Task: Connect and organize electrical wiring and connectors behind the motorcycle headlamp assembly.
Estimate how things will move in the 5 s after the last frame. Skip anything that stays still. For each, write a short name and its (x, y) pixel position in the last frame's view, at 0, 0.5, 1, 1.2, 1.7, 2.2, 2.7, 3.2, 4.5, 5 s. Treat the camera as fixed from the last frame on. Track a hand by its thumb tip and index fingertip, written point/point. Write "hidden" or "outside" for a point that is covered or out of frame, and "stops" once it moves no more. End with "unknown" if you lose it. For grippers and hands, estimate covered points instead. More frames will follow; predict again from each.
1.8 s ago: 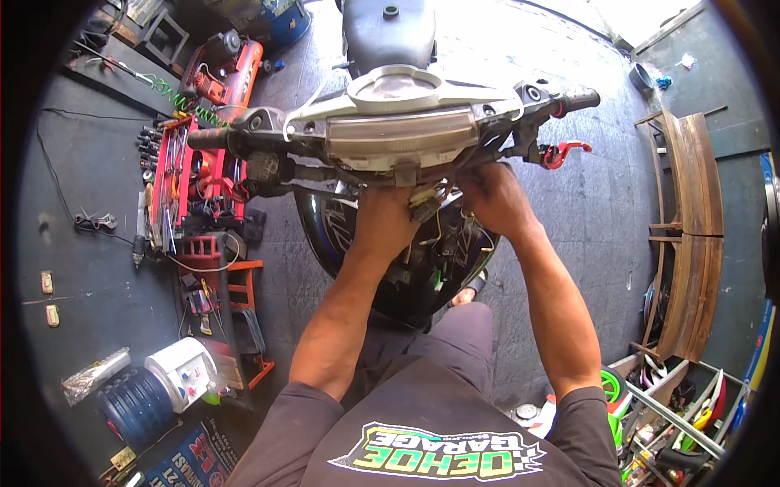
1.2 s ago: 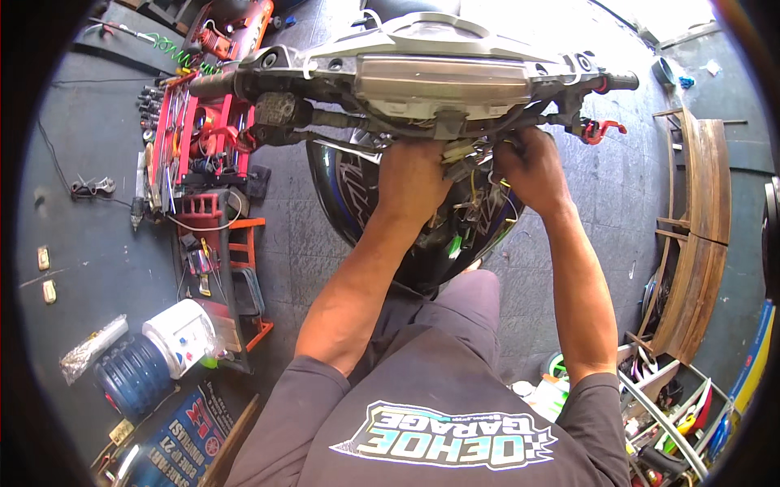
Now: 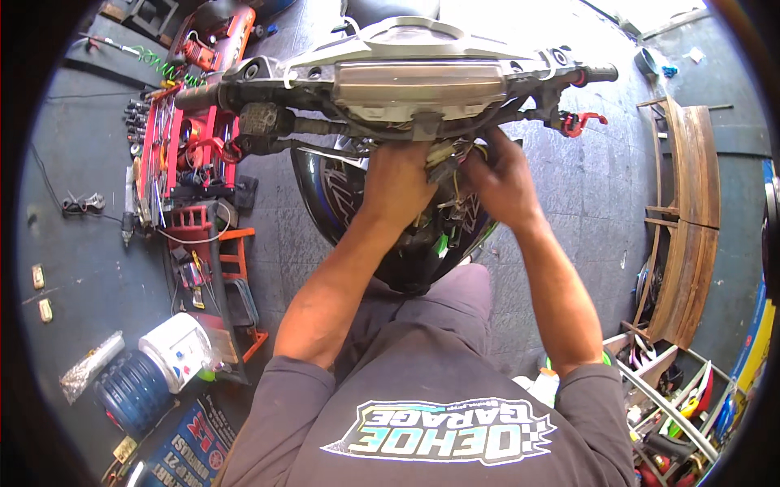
wiring harness with plastic connectors: (448, 161) (442, 169) (439, 170) (439, 165) (441, 157) (445, 149) (455, 151) (456, 153) (430, 168) (429, 165)
left hand: (445, 167)/(443, 137) (442, 177)/(435, 150) (432, 193)/(434, 172) (404, 171)/(398, 149) (407, 142)/(407, 124) (422, 144)/(427, 128) (439, 143)/(430, 124) (445, 139)/(436, 122) (397, 181)/(391, 168) (387, 188)/(383, 177)
right hand: (470, 151)/(466, 134) (475, 171)/(466, 162) (459, 154)/(462, 146) (468, 155)/(464, 148) (462, 160)/(461, 152) (462, 159)/(457, 144) (468, 161)/(464, 148) (469, 160)/(464, 148) (425, 210)/(433, 188) (410, 185)/(414, 154)

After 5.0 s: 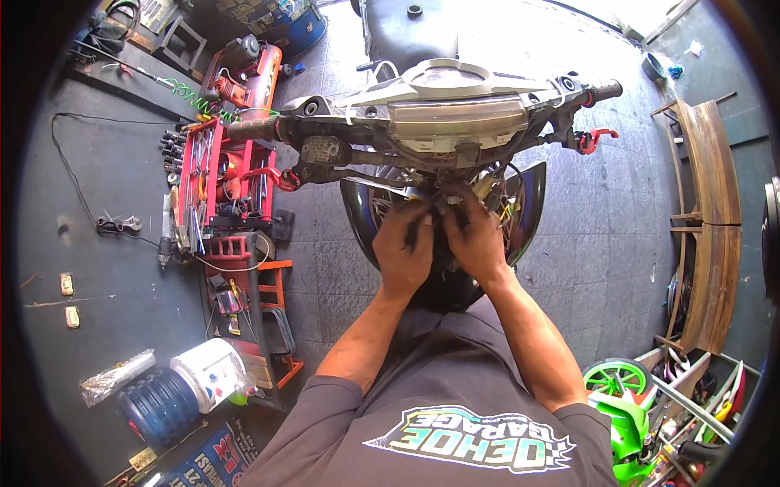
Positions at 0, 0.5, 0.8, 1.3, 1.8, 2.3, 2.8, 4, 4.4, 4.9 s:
wiring harness with plastic connectors: (463, 192) (468, 195) (464, 193) (460, 198) (458, 208) (456, 214) (460, 213) (465, 205) (471, 207) (476, 207)
left hand: (427, 215)/(424, 205) (393, 208)/(394, 202) (409, 192)/(414, 195) (422, 213)/(431, 215) (427, 231)/(433, 225) (428, 229)/(435, 221) (423, 226)/(433, 224) (417, 221)/(421, 215) (438, 229)/(434, 219) (452, 232)/(427, 176)
right hand: (447, 212)/(449, 183) (473, 223)/(475, 208) (464, 232)/(472, 213) (453, 222)/(457, 208) (452, 223)/(455, 213) (464, 228)/(462, 221) (470, 228)/(468, 205) (447, 222)/(455, 198) (456, 227)/(460, 206) (474, 229)/(484, 199)

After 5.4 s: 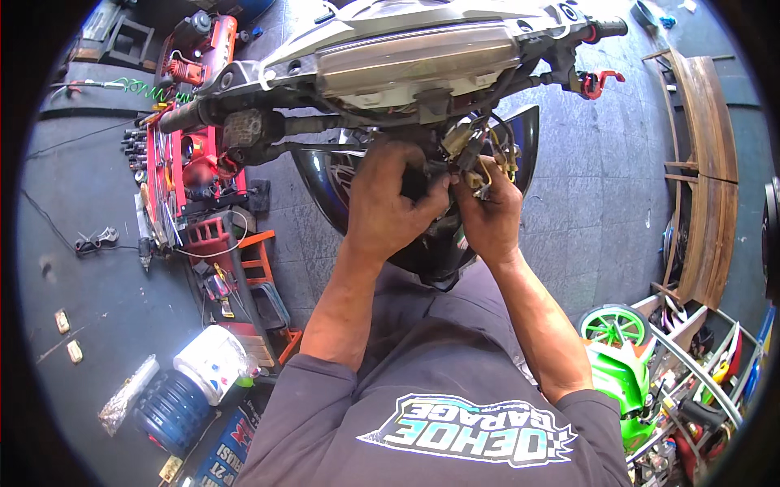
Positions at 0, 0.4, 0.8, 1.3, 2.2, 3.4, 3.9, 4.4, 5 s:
wiring harness with plastic connectors: (461, 155) (442, 156) (426, 145) (425, 135) (426, 142) (421, 140) (410, 137) (438, 148) (435, 146)
left hand: (434, 178)/(416, 152) (414, 198)/(393, 168) (385, 169)/(368, 149) (391, 140)/(385, 126) (392, 140)/(392, 143) (386, 145)/(395, 145) (386, 143)/(395, 140) (390, 154)/(395, 165) (411, 148)/(410, 146)
right hand: (455, 179)/(461, 162) (434, 184)/(427, 161) (411, 162)/(406, 139) (417, 149)/(416, 124) (418, 159)/(420, 134) (412, 154)/(406, 133) (410, 146)/(400, 126) (457, 183)/(457, 160) (445, 184)/(450, 163)

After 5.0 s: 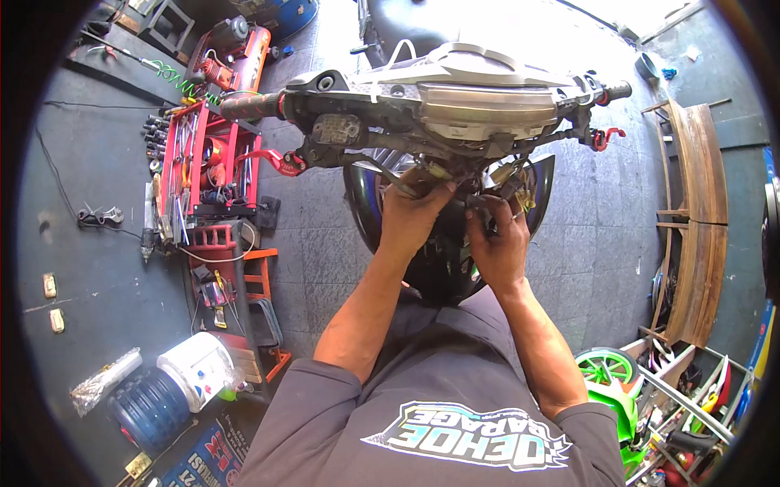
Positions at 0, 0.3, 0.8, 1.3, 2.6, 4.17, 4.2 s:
wiring harness with plastic connectors: (469, 183) (461, 180) (461, 179) (460, 182) (464, 189) (435, 177) (436, 178)
left hand: (449, 182)/(447, 180) (446, 183)/(448, 174) (432, 169)/(434, 183) (421, 182)/(426, 188) (379, 174)/(369, 160) (389, 161)/(394, 155) (391, 160)/(395, 154)
right hand: (474, 215)/(481, 198) (459, 207)/(459, 176) (444, 192)/(450, 170) (437, 197)/(445, 181) (446, 255)/(461, 185) (449, 144)/(445, 139) (455, 146)/(451, 141)

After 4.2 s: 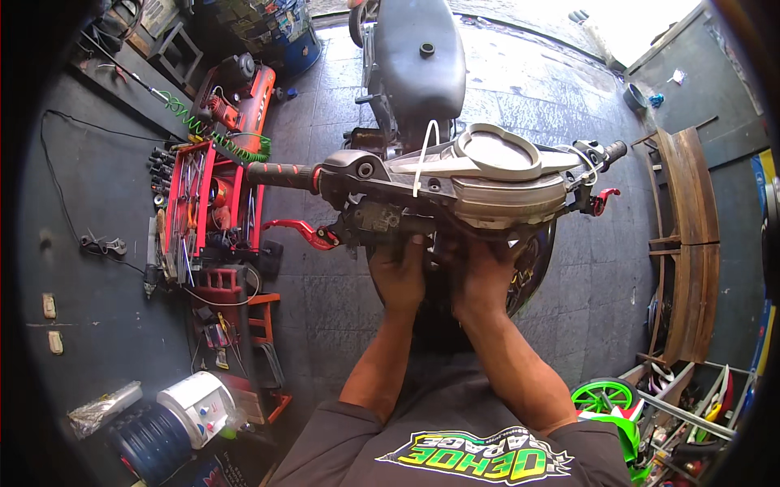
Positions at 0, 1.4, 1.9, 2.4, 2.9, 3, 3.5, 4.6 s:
wiring harness with plastic connectors: (453, 248) (474, 248) (470, 253) (466, 252) (464, 250) (462, 250) (464, 248) (453, 240)
left hand: (412, 230)/(414, 224) (443, 244)/(446, 239) (445, 244)/(445, 238) (440, 246)/(439, 244) (437, 245)/(437, 245) (437, 245)/(438, 246) (438, 244)/(439, 245) (435, 244)/(436, 233)
right hand: (472, 221)/(467, 214) (469, 259)/(476, 243) (467, 272)/(473, 254) (458, 265)/(463, 246) (459, 257)/(458, 242) (457, 257)/(456, 242) (455, 260)/(459, 240) (455, 246)/(451, 234)

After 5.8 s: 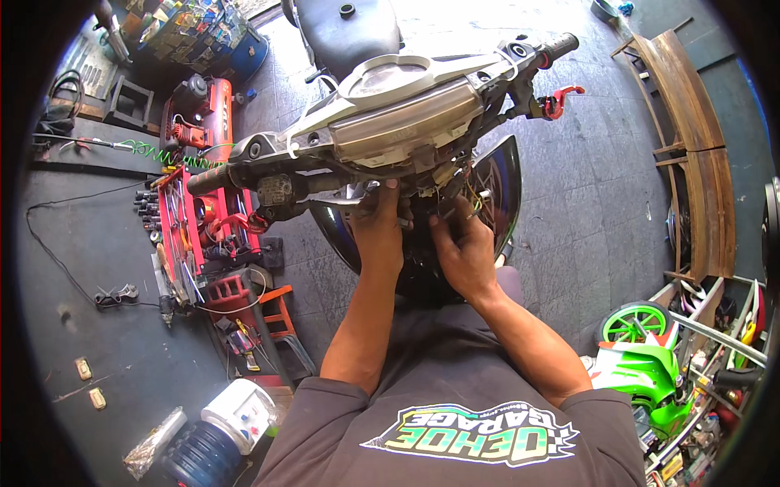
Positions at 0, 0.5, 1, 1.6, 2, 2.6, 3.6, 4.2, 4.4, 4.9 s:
wiring harness with plastic connectors: (436, 189) (436, 192) (439, 209) (449, 223) (438, 221) (434, 217) (372, 231) (385, 229) (389, 228) (400, 226)
short wire with white plug: hidden hidden hidden hidden hidden hidden (475, 236) (475, 236) (470, 236) (541, 229)
left hand: (394, 179)/(399, 190) (391, 193)/(399, 197) (399, 225)/(405, 217) (438, 237)/(427, 229) (430, 235)/(424, 224) (428, 234)/(423, 222) (371, 241)/(359, 234) (360, 247)/(347, 237) (357, 252)/(341, 244) (406, 237)/(397, 232)
right hand: (436, 220)/(442, 202) (433, 221)/(447, 197) (435, 232)/(447, 200) (434, 246)/(448, 209) (444, 252)/(440, 205) (440, 242)/(442, 201) (507, 269)/(502, 268) (457, 240)/(460, 240) (461, 234)/(462, 241) (543, 232)/(545, 230)

